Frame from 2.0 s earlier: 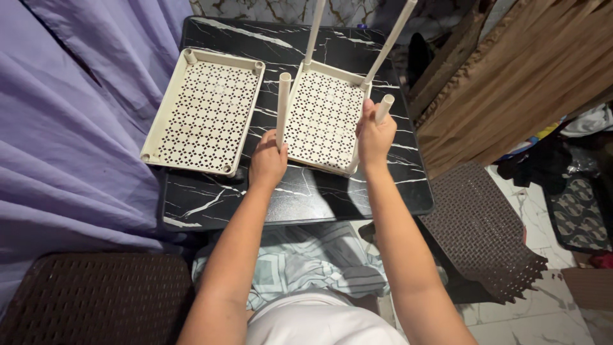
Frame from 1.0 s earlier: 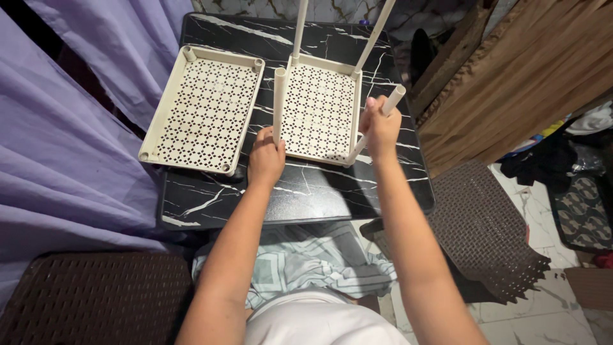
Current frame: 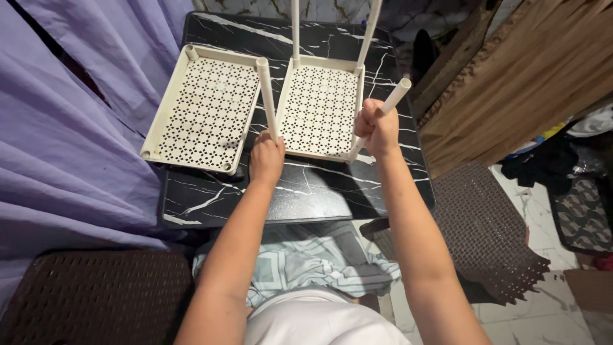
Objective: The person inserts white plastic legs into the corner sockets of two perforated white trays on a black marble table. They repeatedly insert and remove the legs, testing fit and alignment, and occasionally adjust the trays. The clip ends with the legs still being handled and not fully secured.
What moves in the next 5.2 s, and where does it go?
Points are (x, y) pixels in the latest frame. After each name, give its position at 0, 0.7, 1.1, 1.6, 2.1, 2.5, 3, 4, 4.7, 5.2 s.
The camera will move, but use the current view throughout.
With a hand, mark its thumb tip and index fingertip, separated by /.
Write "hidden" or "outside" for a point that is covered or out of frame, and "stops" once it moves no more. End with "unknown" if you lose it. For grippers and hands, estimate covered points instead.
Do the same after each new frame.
white plastic leg: (378, 119) (380, 116) (382, 130) (396, 132) (398, 152) (392, 132) (376, 126) (387, 126) (378, 116) (356, 118)
right hand: (370, 102)/(375, 122) (376, 95)/(376, 107) (383, 108)/(371, 127) (394, 116)/(393, 134) (413, 132)/(405, 150) (394, 109)/(386, 129) (366, 106)/(363, 126) (381, 105)/(377, 123) (365, 99)/(370, 118) (340, 110)/(345, 124)

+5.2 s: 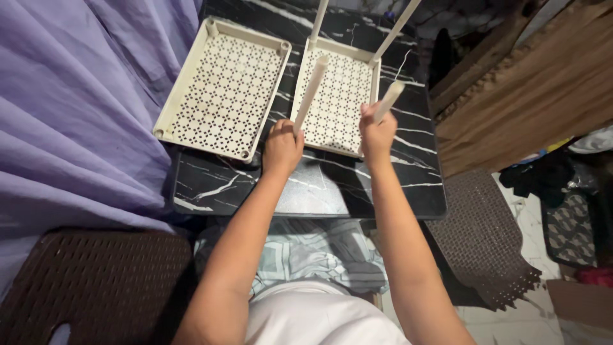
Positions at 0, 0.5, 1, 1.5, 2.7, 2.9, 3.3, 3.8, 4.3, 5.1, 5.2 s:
white perforated tray with three upright legs: (335, 100) (338, 104) (332, 104) (347, 102) (356, 118) (359, 108) (347, 110) (347, 106) (348, 100) stops
white plastic leg: (379, 117) (552, 312) hidden hidden (378, 131) (372, 132) (363, 138) (365, 134) (365, 136) (378, 88) (358, 98)
left hand: (302, 131)/(292, 127) (300, 133)/(290, 130) (299, 140)/(294, 131) (305, 134)/(301, 126) (300, 129)/(289, 102) (302, 140)/(306, 111) (311, 139)/(312, 129) (312, 140)/(301, 118) (305, 134)/(300, 119) stops
right hand: (365, 107)/(366, 121) (444, 154)/(436, 167) (460, 142)/(458, 152) (465, 128)/(463, 137) (389, 148)/(387, 139) (381, 148)/(381, 140) (371, 152)/(368, 145) (368, 146)/(369, 141) (369, 142)/(369, 135) (344, 94)/(344, 100) (325, 101)/(327, 105)

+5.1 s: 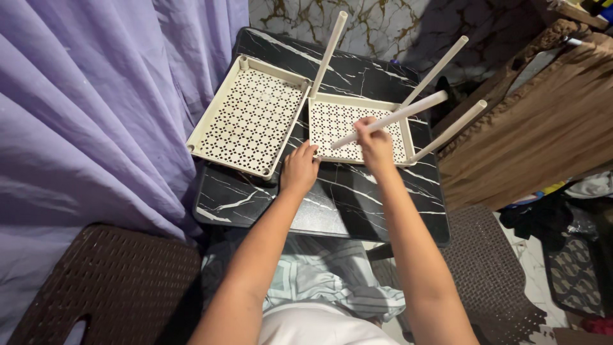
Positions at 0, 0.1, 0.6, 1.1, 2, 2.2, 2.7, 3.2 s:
white plastic leg: (388, 121) (370, 129) (349, 127) (347, 125) (329, 109) (336, 108) (331, 117) (335, 112)
right hand: (357, 125)/(356, 130) (340, 130)/(341, 133) (323, 135)/(332, 139) (321, 135)/(328, 138) (311, 126)/(320, 132) (315, 125)/(320, 131) (314, 134)/(318, 135) (314, 129)/(319, 136)

